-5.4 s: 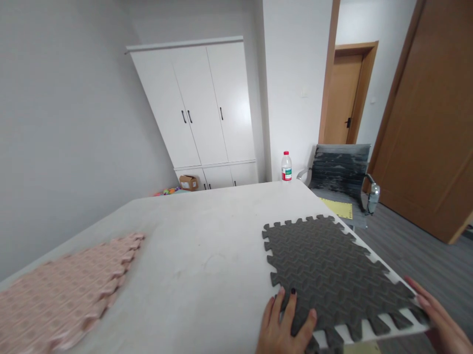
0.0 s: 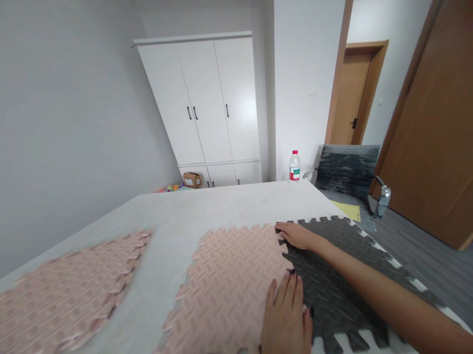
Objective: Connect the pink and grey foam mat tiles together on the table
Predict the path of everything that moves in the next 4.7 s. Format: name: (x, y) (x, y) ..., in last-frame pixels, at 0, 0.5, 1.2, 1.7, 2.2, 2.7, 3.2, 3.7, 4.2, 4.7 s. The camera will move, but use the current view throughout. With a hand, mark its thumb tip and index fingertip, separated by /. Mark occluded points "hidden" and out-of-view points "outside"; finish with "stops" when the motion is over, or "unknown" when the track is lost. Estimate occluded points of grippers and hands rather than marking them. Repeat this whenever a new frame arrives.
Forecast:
pink foam mat tile: (70, 290) (70, 290) (70, 290) (70, 290) (70, 290) (70, 290) (84, 274) (98, 256) (299, 201) (298, 203)
left hand: (311, 308)/(304, 281) (305, 305)/(301, 282) (302, 310)/(302, 289) (314, 320)/(305, 293) (312, 329)/(306, 297) (127, 323)/(114, 309) unknown
right hand: (281, 234)/(274, 228) (278, 240)/(274, 228) (282, 264)/(276, 227) (276, 258)/(277, 240) (278, 259)/(281, 243) (278, 261)/(281, 244) (279, 261)/(284, 254) (290, 234)/(284, 230) (338, 192)/(335, 194) (332, 209)/(336, 212)

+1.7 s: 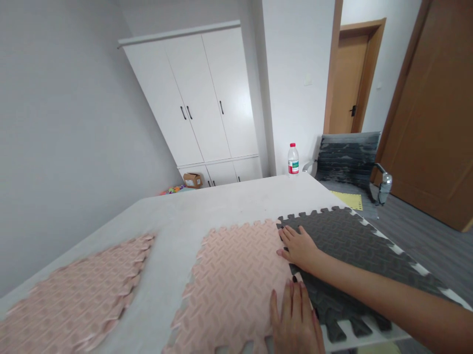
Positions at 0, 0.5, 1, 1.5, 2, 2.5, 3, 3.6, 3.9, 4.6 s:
pink foam mat tile: (80, 290) (80, 290) (80, 290) (90, 277) (102, 263) (298, 194) stops
left hand: (316, 309)/(307, 283) (315, 317)/(307, 287) (133, 325)/(121, 312) unknown
right hand: (277, 251)/(277, 233) (279, 252)/(281, 236) (279, 254)/(282, 238) (280, 255)/(285, 247) (289, 228)/(284, 224) (336, 182)/(333, 184) (331, 199)/(335, 202) (334, 199)/(335, 199) (336, 199)/(337, 199) (331, 198)/(328, 197)

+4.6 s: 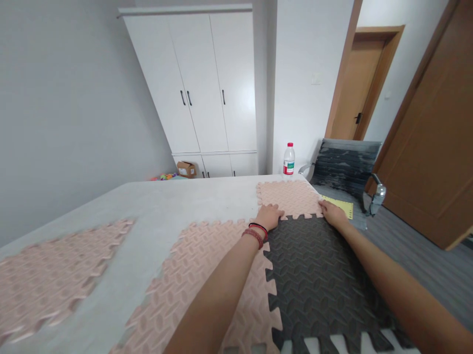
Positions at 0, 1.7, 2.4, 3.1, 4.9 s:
left hand: (283, 222)/(281, 215) (275, 214)/(270, 206) (263, 220)/(256, 211) (142, 261)/(142, 248) unknown
right hand: (321, 206)/(319, 204) (314, 216)/(322, 205) unknown

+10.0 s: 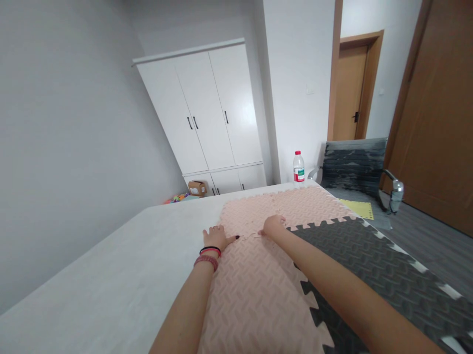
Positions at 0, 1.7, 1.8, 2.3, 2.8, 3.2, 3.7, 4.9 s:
left hand: (235, 236)/(223, 229) (233, 237)/(224, 231) (233, 236)/(224, 232) (232, 229)/(224, 226) (271, 199)/(269, 195) (272, 196)/(268, 192) (273, 201)/(269, 196) (277, 211)/(271, 202)
right hand: (251, 232)/(266, 227) (327, 204)/(331, 198) (327, 203)/(330, 197) (326, 204)/(327, 202) stops

